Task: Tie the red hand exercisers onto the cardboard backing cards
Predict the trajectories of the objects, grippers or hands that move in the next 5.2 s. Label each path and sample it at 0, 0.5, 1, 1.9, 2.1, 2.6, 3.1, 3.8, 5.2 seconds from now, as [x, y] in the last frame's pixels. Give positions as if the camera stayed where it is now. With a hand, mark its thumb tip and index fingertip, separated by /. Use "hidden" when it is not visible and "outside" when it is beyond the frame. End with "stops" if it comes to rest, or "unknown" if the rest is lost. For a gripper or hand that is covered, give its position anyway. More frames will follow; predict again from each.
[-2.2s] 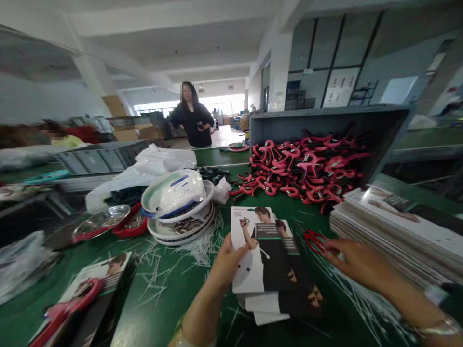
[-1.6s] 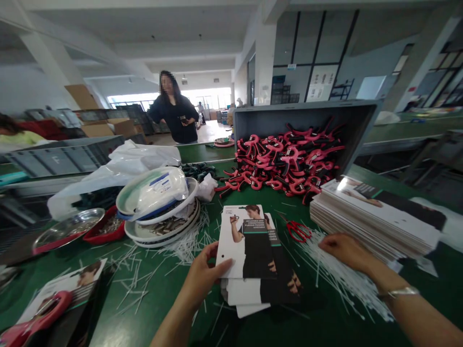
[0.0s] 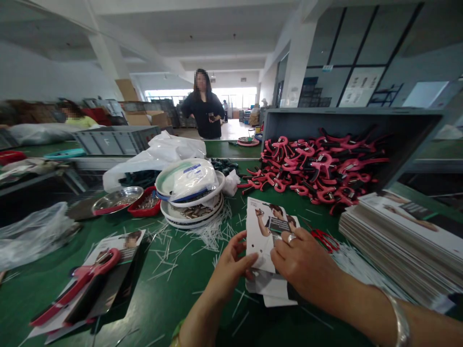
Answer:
printed cardboard backing card: [275, 236] [278, 236] [284, 235] [295, 229] [295, 229] [290, 232] [282, 229] [273, 238] [284, 243]
white zip tie: hidden hidden hidden [308, 234] [310, 237] [313, 241] [299, 237] [266, 254] [284, 258]
left hand: [258, 254]/[250, 233] [271, 255]/[264, 248] [273, 247]/[261, 247] [300, 223]/[298, 232] [306, 227]/[302, 236] [315, 238]/[306, 252] [299, 238]/[283, 234] [258, 240]/[259, 247] [256, 251]/[257, 233]
right hand: [277, 252]/[278, 259] [280, 256]/[271, 254] [288, 269]/[279, 252] [320, 237]/[307, 232] [321, 238]/[310, 237] [318, 240]/[308, 233] [308, 258]/[300, 244] [283, 270]/[274, 262] [319, 180]/[323, 187]

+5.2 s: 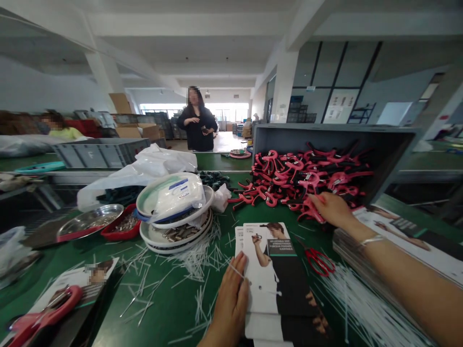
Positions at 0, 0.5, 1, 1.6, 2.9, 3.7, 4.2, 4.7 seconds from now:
red and black hand exerciser: [313, 207] [287, 202] [260, 238] [275, 236] [273, 263] stops
white zip tie: [275, 272] [275, 272] [275, 272] [275, 272] [272, 245] stops
left hand: [244, 281]/[246, 258] [230, 265]/[229, 244] unknown
right hand: [309, 196]/[314, 203] [294, 189]/[290, 195] [284, 214]/[272, 211] [280, 234]/[277, 230] [270, 251]/[272, 258] [268, 250]/[274, 263] [269, 250]/[274, 253] [271, 247]/[270, 253]

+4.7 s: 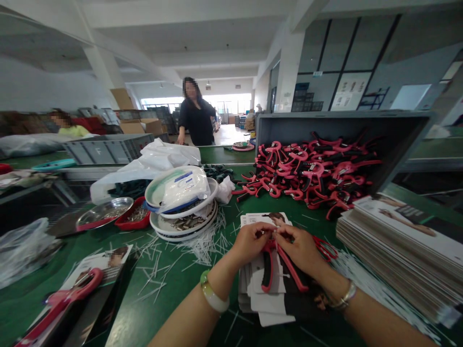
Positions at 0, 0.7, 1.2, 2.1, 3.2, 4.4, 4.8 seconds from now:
left hand: [270, 234]/[277, 230] [276, 236]/[279, 233] [274, 228]/[277, 230] [270, 244]/[267, 234] [259, 257]/[264, 252] [255, 259]/[265, 253] [260, 257]/[269, 255]
right hand: [273, 234]/[273, 240] [274, 237]/[280, 239] [276, 235]/[270, 233] [278, 252]/[273, 255] [276, 262]/[274, 267] [276, 260]/[275, 263] [275, 258]/[277, 265]

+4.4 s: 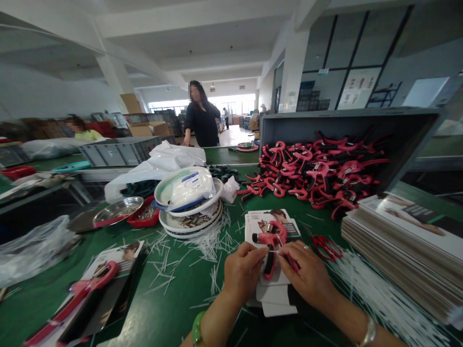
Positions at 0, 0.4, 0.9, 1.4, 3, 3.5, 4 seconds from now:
white zip tie: [273, 252] [274, 252] [277, 255] [281, 246] [267, 253] hidden hidden
left hand: [259, 255]/[268, 249] [264, 253]/[272, 252] [277, 261]/[280, 256] [276, 260]/[281, 258] [261, 257]/[261, 244] [276, 239]/[279, 250] [279, 247]/[277, 252]
right hand: [279, 256]/[278, 259] [278, 254]/[280, 261] [275, 260]/[281, 267] [288, 254]/[288, 265] [327, 244]/[324, 243] unknown

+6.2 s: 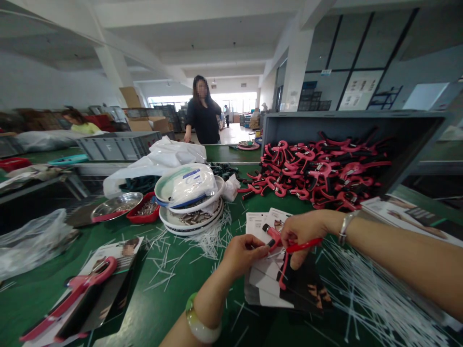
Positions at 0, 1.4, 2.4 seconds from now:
printed cardboard backing card: [284, 258] [130, 284] [130, 284]
red and black hand exerciser: [281, 245] [118, 290] [118, 290]
red-handled cutters: [300, 247] [329, 240] [353, 246]
printed cardboard backing card: [255, 229] [255, 229] [287, 266]
left hand: [269, 248]/[265, 251] [196, 284]/[189, 272] [276, 280]/[266, 258]
right hand: [300, 275]/[295, 258] [329, 251]/[325, 251] [360, 232]/[355, 231]

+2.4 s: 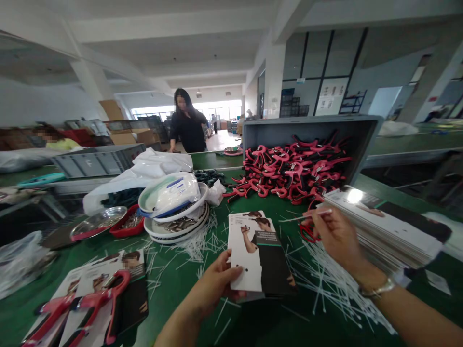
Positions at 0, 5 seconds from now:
printed cardboard backing card: [258, 255] [252, 239]
left hand: [247, 268]/[243, 252] [241, 252]/[241, 237]
right hand: [312, 218]/[310, 218] [270, 216]/[264, 211]

